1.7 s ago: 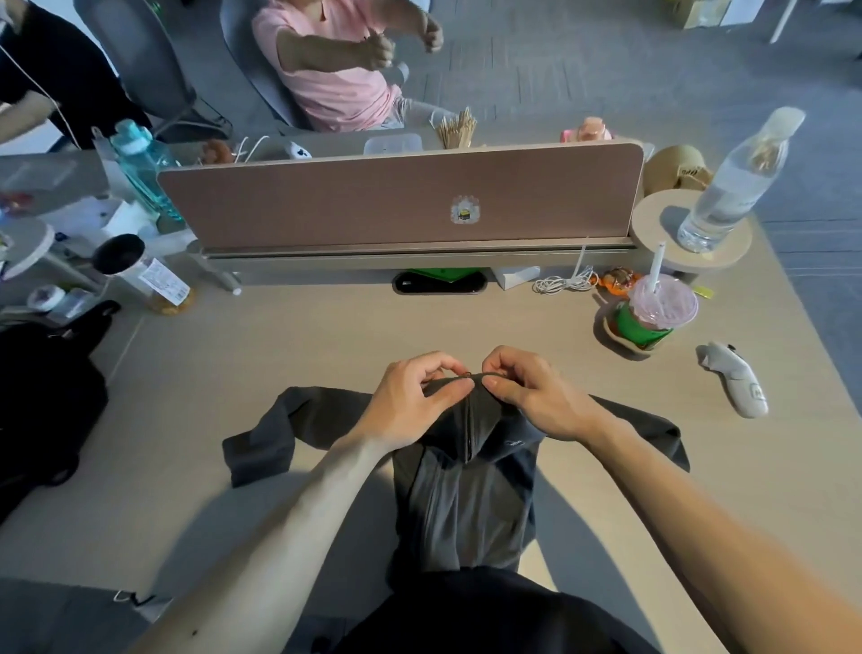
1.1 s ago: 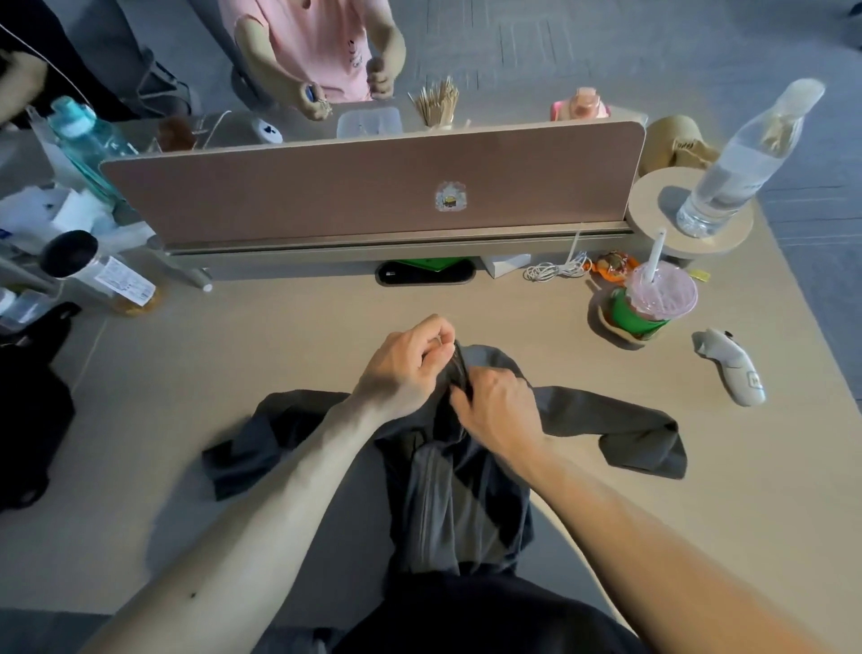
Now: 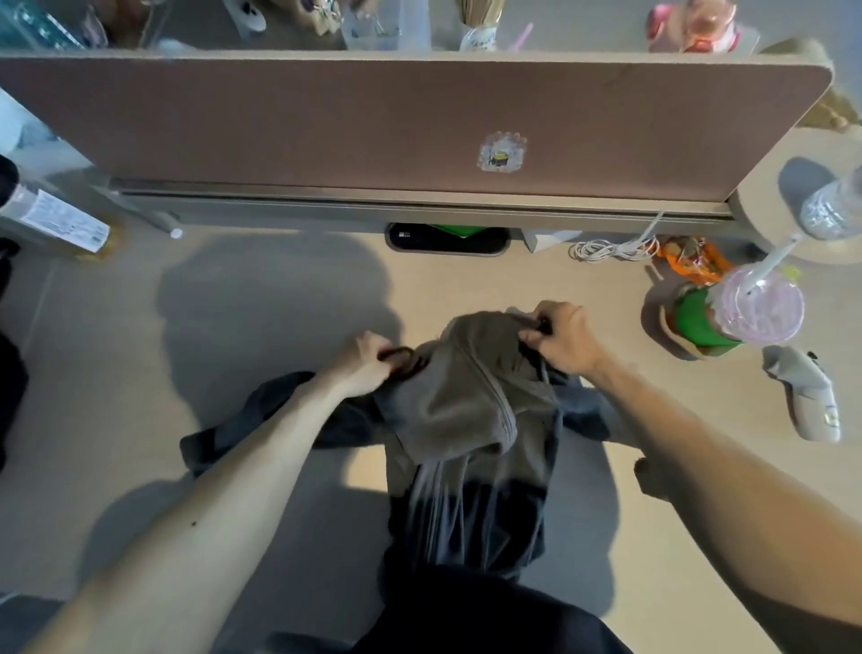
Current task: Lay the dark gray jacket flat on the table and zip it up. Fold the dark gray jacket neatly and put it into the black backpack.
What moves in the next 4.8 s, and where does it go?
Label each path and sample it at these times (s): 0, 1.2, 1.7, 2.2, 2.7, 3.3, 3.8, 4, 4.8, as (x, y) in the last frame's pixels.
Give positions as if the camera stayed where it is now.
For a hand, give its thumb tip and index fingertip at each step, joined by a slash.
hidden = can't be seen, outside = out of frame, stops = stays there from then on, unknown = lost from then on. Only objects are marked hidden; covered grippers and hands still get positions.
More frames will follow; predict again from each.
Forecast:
dark gray zip jacket: (469, 452) (462, 401) (462, 491) (507, 546) (496, 553) (512, 620) (503, 595) (499, 584) (472, 493)
left hand: (405, 355)/(384, 375) (407, 524)/(385, 535) (275, 548)/(258, 602) outside outside outside outside outside (352, 409)/(339, 393)
right hand: (520, 334)/(533, 333) (495, 530)/(501, 519) (657, 587)/(669, 604) outside/(661, 633) (564, 644)/(566, 625) outside outside outside (500, 472)/(495, 418)

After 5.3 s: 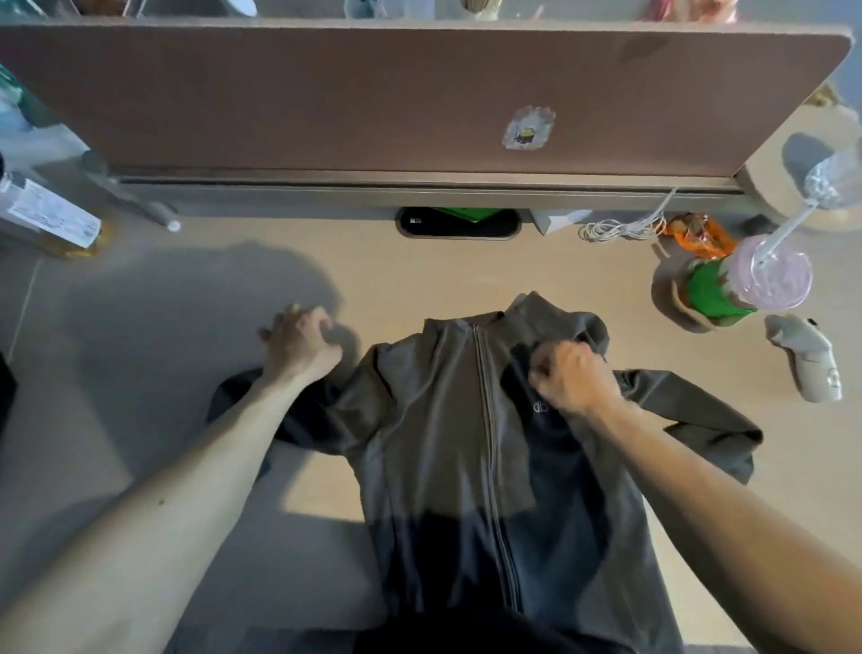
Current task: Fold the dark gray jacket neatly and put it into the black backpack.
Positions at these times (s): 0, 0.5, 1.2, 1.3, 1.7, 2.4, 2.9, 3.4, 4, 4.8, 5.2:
dark gray zip jacket: (492, 465) (497, 456) (495, 433) (494, 437) (496, 460) (565, 496) (579, 507) (595, 519) (626, 521) (674, 509) (661, 503)
left hand: (329, 346)/(330, 334) (438, 346)/(454, 336) (449, 312)/(431, 301) (441, 314)/(433, 301) (444, 348)/(453, 321) (592, 458)/(582, 363) (591, 448)/(588, 373) (694, 425)/(695, 405) (733, 420)/(723, 407) (774, 372)/(757, 376) (777, 426)/(769, 413)
right hand: (536, 368)/(532, 363) (535, 332)/(522, 329) (539, 288)/(548, 273) (542, 295)/(538, 281) (641, 388)/(653, 360) outside outside outside outside outside outside

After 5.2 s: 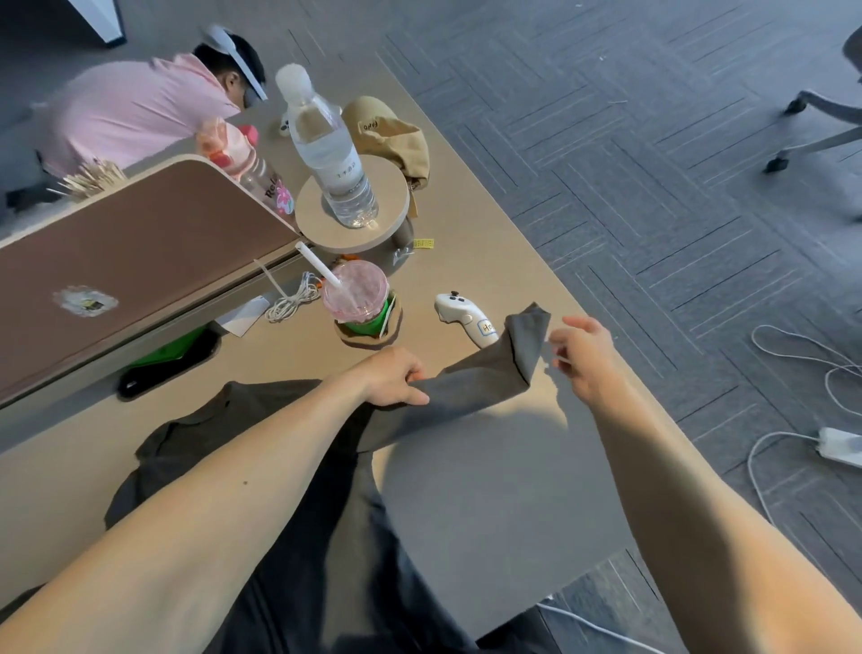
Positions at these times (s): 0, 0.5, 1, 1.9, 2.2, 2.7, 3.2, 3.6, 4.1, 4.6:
dark gray zip jacket: (330, 533) (327, 536) (334, 529) (225, 613) (174, 653) (253, 579) (249, 574) (255, 569) (222, 595) (212, 601)
left hand: (428, 401)/(413, 395) (431, 395)/(402, 381) (435, 344)/(429, 346) (298, 319)/(316, 308) (64, 442)/(86, 435) (109, 576)/(122, 566) (114, 610)/(97, 602) (143, 593)/(118, 568) outside outside
right hand: (552, 344)/(558, 323) (533, 358)/(519, 349) (558, 293)/(585, 292) (270, 253)/(274, 253) (297, 390)/(279, 373) (328, 477)/(316, 427) (285, 501)/(276, 450) (242, 557)/(241, 502) (179, 555)/(177, 503) (122, 596)/(110, 548)

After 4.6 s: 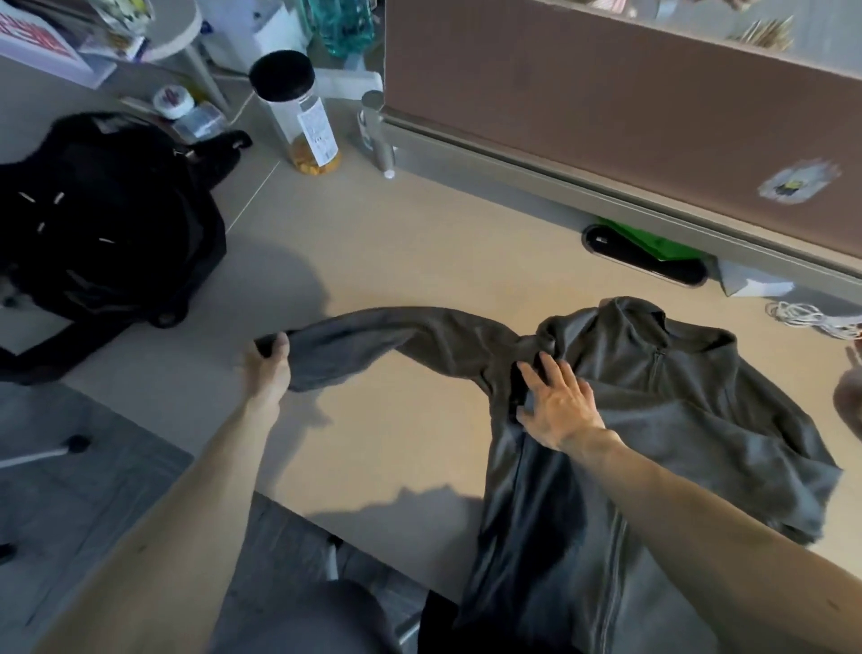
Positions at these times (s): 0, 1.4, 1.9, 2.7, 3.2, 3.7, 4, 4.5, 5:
dark gray zip jacket: (620, 506) (666, 525) (684, 528) (633, 500) (628, 500) (641, 543) (665, 609) outside (714, 507)
left hand: (280, 332)/(256, 336) (551, 303)/(555, 283) (661, 421)/(654, 355) (534, 451)/(535, 398) (503, 503)/(488, 437) (517, 642)/(486, 601) outside/(495, 643) (504, 620)/(498, 617) (558, 402)/(550, 406)
right hand: (515, 405)/(523, 357) (616, 282)/(545, 305) (810, 397)/(790, 396) (819, 495)/(836, 471) (732, 590)/(774, 554) outside outside outside outside

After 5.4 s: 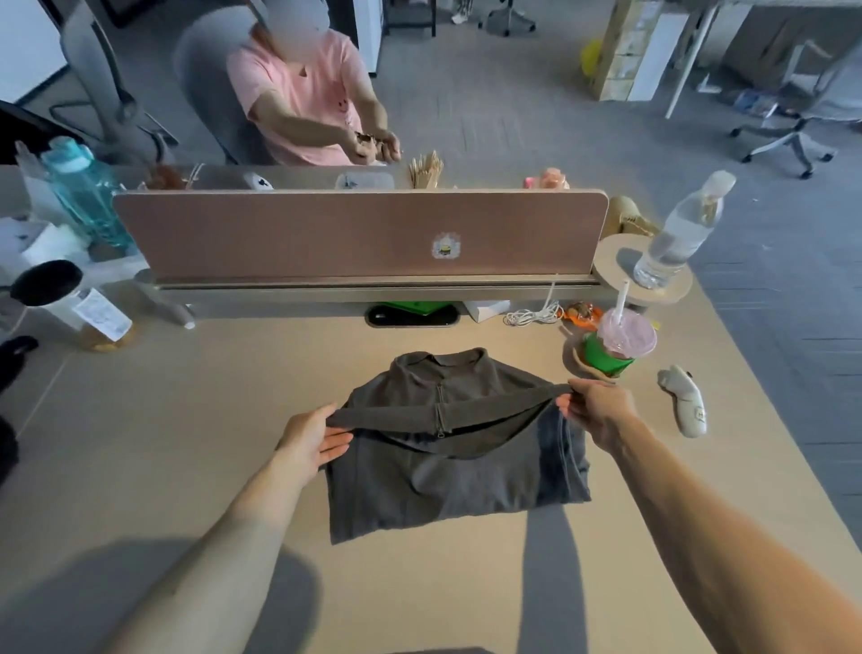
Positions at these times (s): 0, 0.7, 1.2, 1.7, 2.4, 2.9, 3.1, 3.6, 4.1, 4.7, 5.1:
dark gray zip jacket: (455, 445) (455, 434) (456, 428) (454, 430) (452, 446) (474, 436) (501, 430) (518, 442) (513, 451) (515, 473) (517, 463)
left hand: (336, 405)/(342, 413) (387, 404)/(386, 379) (339, 381)/(327, 389) (362, 461)/(341, 473) (366, 477)/(341, 448) (420, 445)/(415, 387) (498, 419)/(490, 357) (492, 437)/(514, 414) (454, 511)/(495, 456) (454, 527)/(488, 482) (457, 486)/(475, 476)
right hand: (571, 385)/(565, 384) (517, 411)/(508, 384) (538, 377)/(543, 374) (546, 457)/(567, 472) (473, 479)/(484, 434) (443, 488)/(451, 446) (521, 460)/(537, 431) (570, 449)/(579, 467) (566, 498)/(568, 499) (576, 514)/(570, 523) (577, 498)/(567, 494)

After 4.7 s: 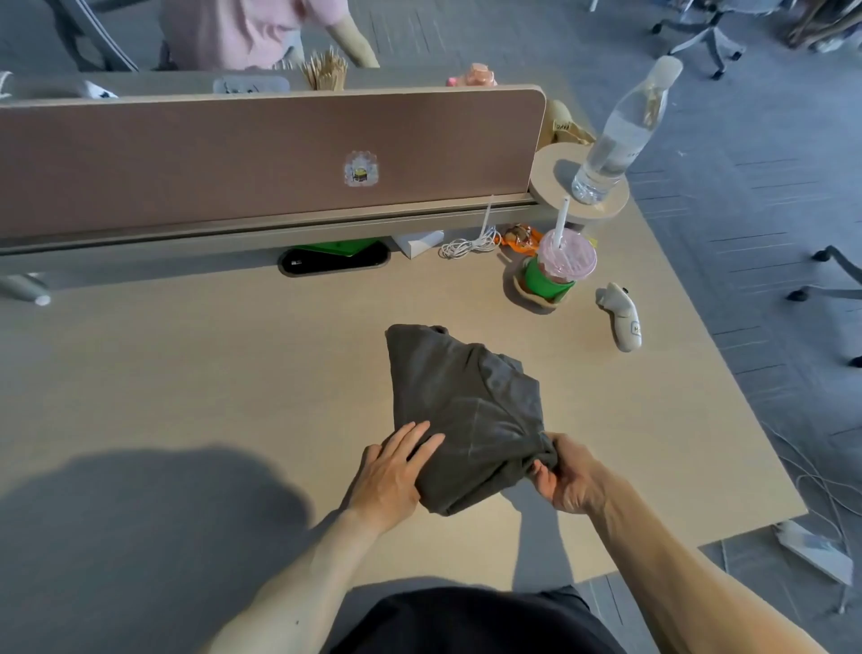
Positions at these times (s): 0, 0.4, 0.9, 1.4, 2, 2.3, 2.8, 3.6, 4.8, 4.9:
dark gray zip jacket: (465, 418) (466, 408) (447, 381) (450, 371) (445, 397) (399, 399) (184, 496) outside outside outside
left hand: (408, 480)/(438, 430) (407, 442)/(424, 427) (398, 376)/(396, 378) (414, 347)/(401, 379) (412, 383)/(407, 391) (333, 387)/(343, 373) (39, 452)/(76, 415) outside outside outside
right hand: (528, 448)/(523, 460) (528, 433)/(518, 430) (499, 383)/(502, 374) (489, 355)/(502, 379) (480, 381)/(484, 393) (456, 357)/(432, 375) (185, 351)/(167, 436) outside outside outside

